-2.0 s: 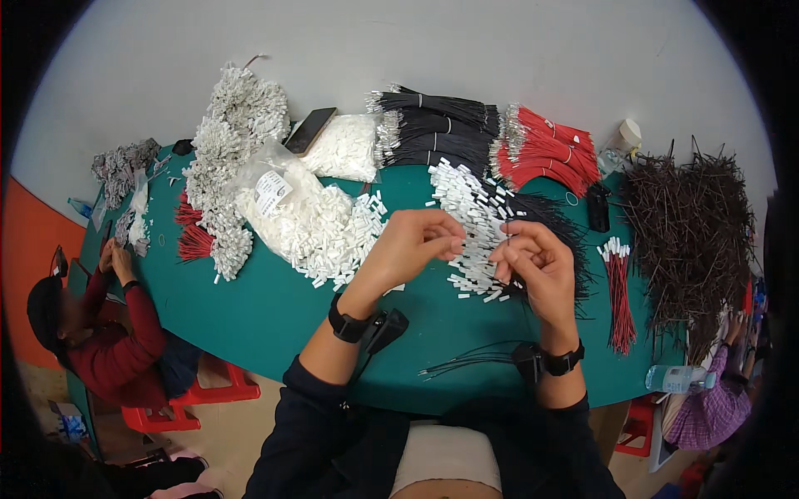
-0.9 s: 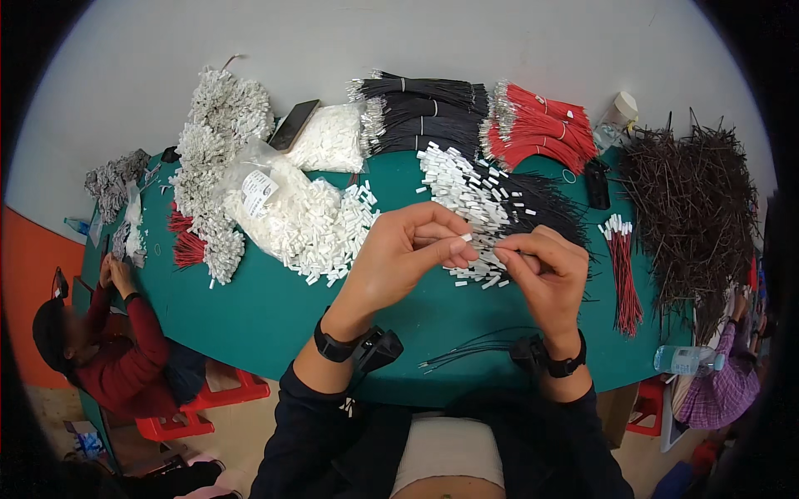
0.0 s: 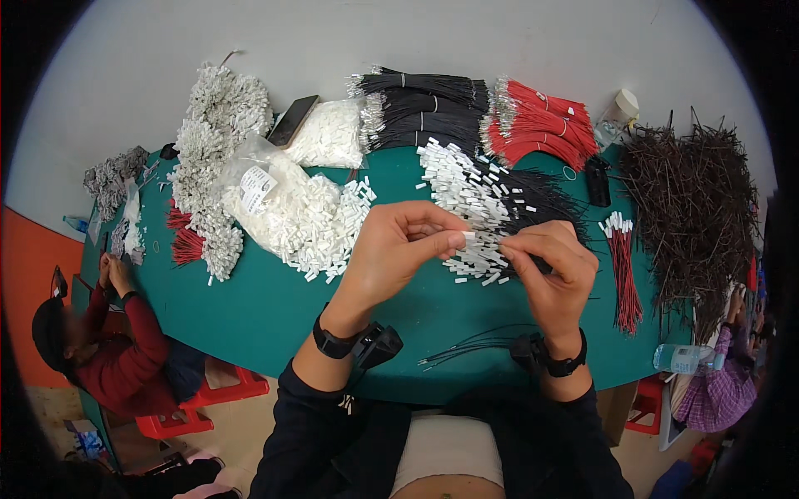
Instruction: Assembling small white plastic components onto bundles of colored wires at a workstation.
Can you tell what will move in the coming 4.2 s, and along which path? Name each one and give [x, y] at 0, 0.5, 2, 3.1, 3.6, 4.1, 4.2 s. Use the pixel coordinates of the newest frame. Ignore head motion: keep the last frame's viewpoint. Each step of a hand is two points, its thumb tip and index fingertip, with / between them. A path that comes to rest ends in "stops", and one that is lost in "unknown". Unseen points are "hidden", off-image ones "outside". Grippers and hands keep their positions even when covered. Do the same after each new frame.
white plastic connector sleeve: hidden hidden hidden [437, 212] [449, 204] [457, 206] [457, 206]
left hand: [460, 238]/[464, 228] [464, 242]/[465, 234] [390, 241]/[391, 241] [439, 220]/[439, 212] [444, 210]/[454, 195] [452, 214]/[457, 199] [453, 213]/[457, 198]
right hand: [509, 250]/[511, 240] [502, 252]/[503, 243] [441, 359]/[438, 356] [444, 338]/[440, 334] [444, 335]/[441, 331] [445, 331]/[440, 323] [444, 328]/[440, 323]

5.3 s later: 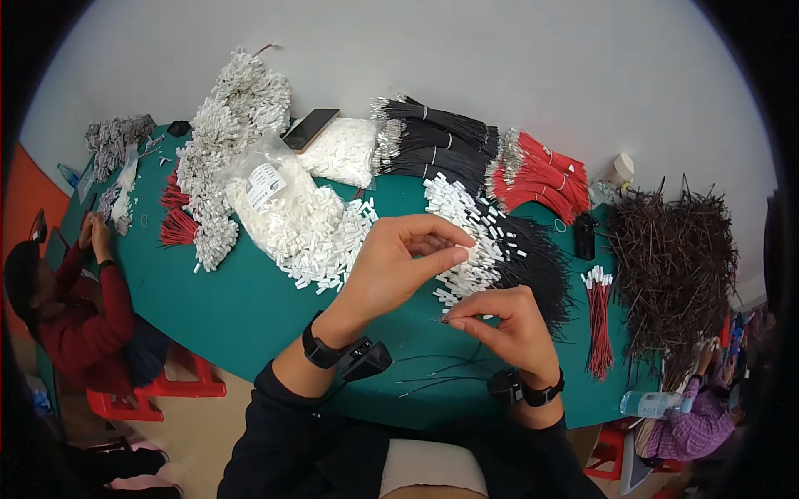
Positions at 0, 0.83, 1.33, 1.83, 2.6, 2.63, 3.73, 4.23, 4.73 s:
white plastic connector sleeve: [467, 248] [467, 257] [468, 258] [469, 261] [474, 270] [474, 270] hidden hidden hidden
black wire with metal terminal: [489, 327] [509, 310] [520, 287] [521, 284] [517, 287] [516, 287] hidden hidden hidden
black wire with metal terminal: hidden hidden [443, 349] [443, 349] [443, 349] [443, 349] [443, 349] [437, 284] [494, 288]
left hand: [463, 256]/[468, 242] [463, 263]/[467, 249] [464, 261]/[469, 248] [462, 266]/[464, 250] [467, 273]/[470, 260] [466, 274]/[470, 261] [404, 244]/[399, 237] [394, 251]/[390, 248] [376, 266]/[381, 263]
right hand: [460, 318]/[455, 313] [480, 300]/[478, 296] [500, 279]/[505, 274] [504, 276]/[508, 273] [501, 279]/[503, 276] [500, 279]/[502, 276] [394, 287]/[407, 280] [424, 267]/[431, 269] [481, 281]/[480, 282]

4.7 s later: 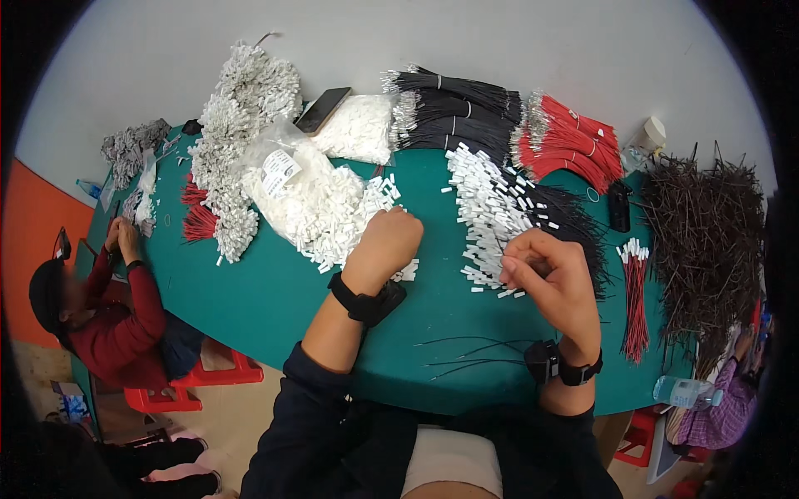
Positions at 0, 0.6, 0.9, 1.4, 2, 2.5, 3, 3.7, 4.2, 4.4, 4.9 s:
black wire with metal terminal: [518, 269] [568, 248] [567, 251] [565, 250] [567, 252] [565, 251] [566, 256] [561, 260] [560, 254] [554, 233] hidden
white plastic connector sleeve: hidden [487, 225] [490, 223] [492, 230] [492, 226] [489, 224] [492, 232] [501, 244] [506, 243] [488, 219] hidden
left hand: [403, 244]/[408, 242] [485, 228]/[490, 218] [487, 226]/[493, 214] [486, 229]/[489, 220] [485, 229]/[489, 212] [488, 232]/[490, 215] [491, 237]/[494, 224] [494, 248]/[491, 239] [499, 248]/[493, 240] [488, 234]/[483, 218] [412, 260]/[409, 252]
right hand: [508, 259]/[508, 259] [532, 245]/[535, 240] [530, 247]/[534, 237] [532, 248]/[534, 237] [533, 248]/[535, 238] [531, 248]/[533, 237] [528, 250]/[530, 240] [522, 255]/[525, 247] [525, 250]/[527, 242] [540, 232]/[541, 221] [446, 350]/[442, 340]

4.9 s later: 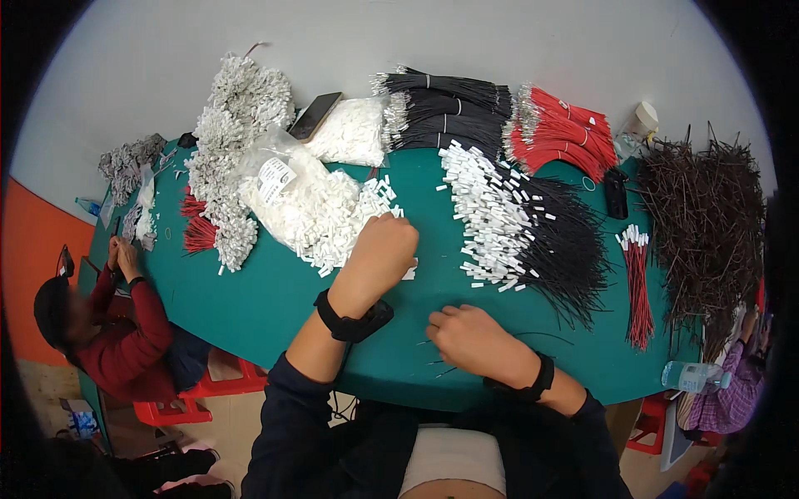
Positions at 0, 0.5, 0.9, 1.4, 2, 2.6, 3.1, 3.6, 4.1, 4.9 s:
black wire with metal terminal: [483, 335] [482, 338] [481, 340] [542, 280] [559, 246] [558, 244] [557, 241] [560, 242] [558, 244] [530, 264]
white plastic connector sleeve: hidden hidden [437, 231] [460, 208] [479, 228] [487, 223] [494, 230] [475, 222] [480, 222] hidden
left hand: [409, 259]/[406, 252] [403, 260]/[401, 254] [433, 238]/[427, 231] [460, 216]/[462, 200] [482, 235]/[488, 222] [479, 220]/[492, 215] [491, 231]/[508, 222] [486, 231]/[491, 225] [487, 229]/[493, 215] [488, 248]/[508, 219]
right hand: [448, 347]/[444, 337] [441, 341]/[444, 340] [449, 337]/[448, 334] [536, 248]/[534, 239] [521, 242]/[525, 232] [524, 243]/[527, 236] [523, 242]/[526, 235] [527, 242]/[532, 237] [523, 244]/[527, 236] [489, 273]/[490, 262]

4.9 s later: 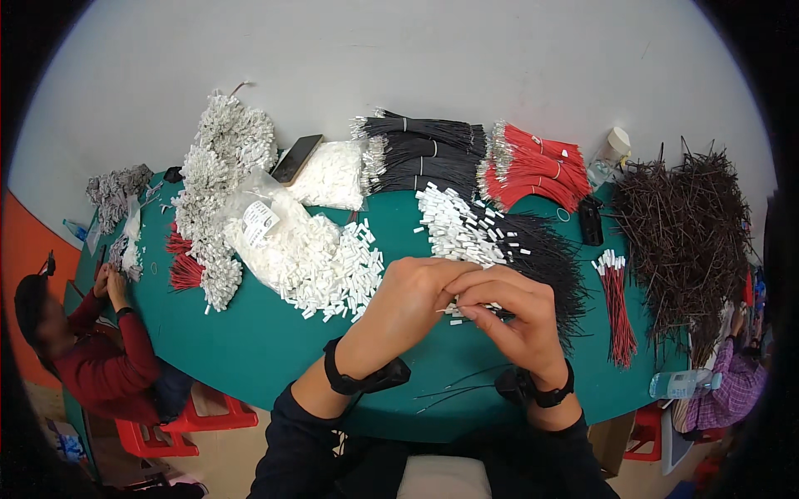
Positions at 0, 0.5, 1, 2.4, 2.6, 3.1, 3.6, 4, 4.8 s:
black wire with metal terminal: [494, 309] [499, 304] [496, 306] [519, 281] stops
left hand: [464, 288]/[482, 261] [463, 291]/[477, 249] [458, 296]/[458, 281] [461, 264]/[469, 255] [457, 258]/[467, 251] [459, 261]/[467, 255] [467, 265]/[468, 278] [467, 266]/[467, 272] [463, 268]/[469, 251]
right hand: [465, 312]/[466, 302] [472, 305]/[472, 295] [469, 305]/[467, 297] [495, 276]/[499, 274] [500, 276]/[503, 274] [501, 276]/[502, 274] [502, 278]/[504, 278] [501, 277]/[505, 275] [497, 279]/[501, 272]

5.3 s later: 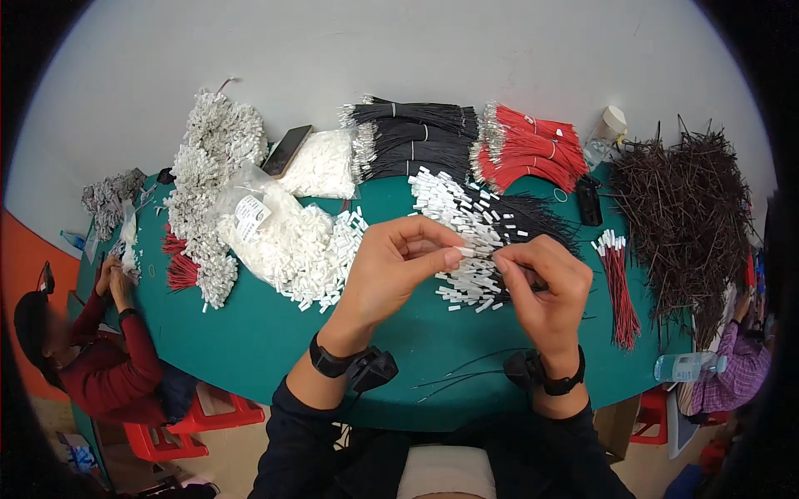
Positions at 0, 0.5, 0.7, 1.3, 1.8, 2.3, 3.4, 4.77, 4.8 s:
black wire with metal terminal: [488, 354] [488, 354] [488, 354] [488, 354] [488, 354] [488, 354] [494, 324] [492, 303] [492, 303]
white plastic connector sleeve: hidden hidden hidden hidden hidden hidden [431, 277] [437, 292] [437, 293]
left hand: [456, 254]/[458, 242] [455, 251]/[453, 240] [458, 261]/[456, 247] [461, 262]/[458, 252] [464, 266]/[464, 257] [424, 254]/[420, 244] [427, 283]/[432, 268] [431, 293]/[431, 293] [430, 293]/[431, 293]
right hand: [499, 262]/[503, 255] [498, 261]/[503, 258] [495, 263]/[500, 260] [489, 268]/[493, 265] [487, 266]/[490, 262] [501, 283]/[501, 264] [476, 321]/[469, 313] [477, 300]/[474, 293] [476, 301]/[474, 294]

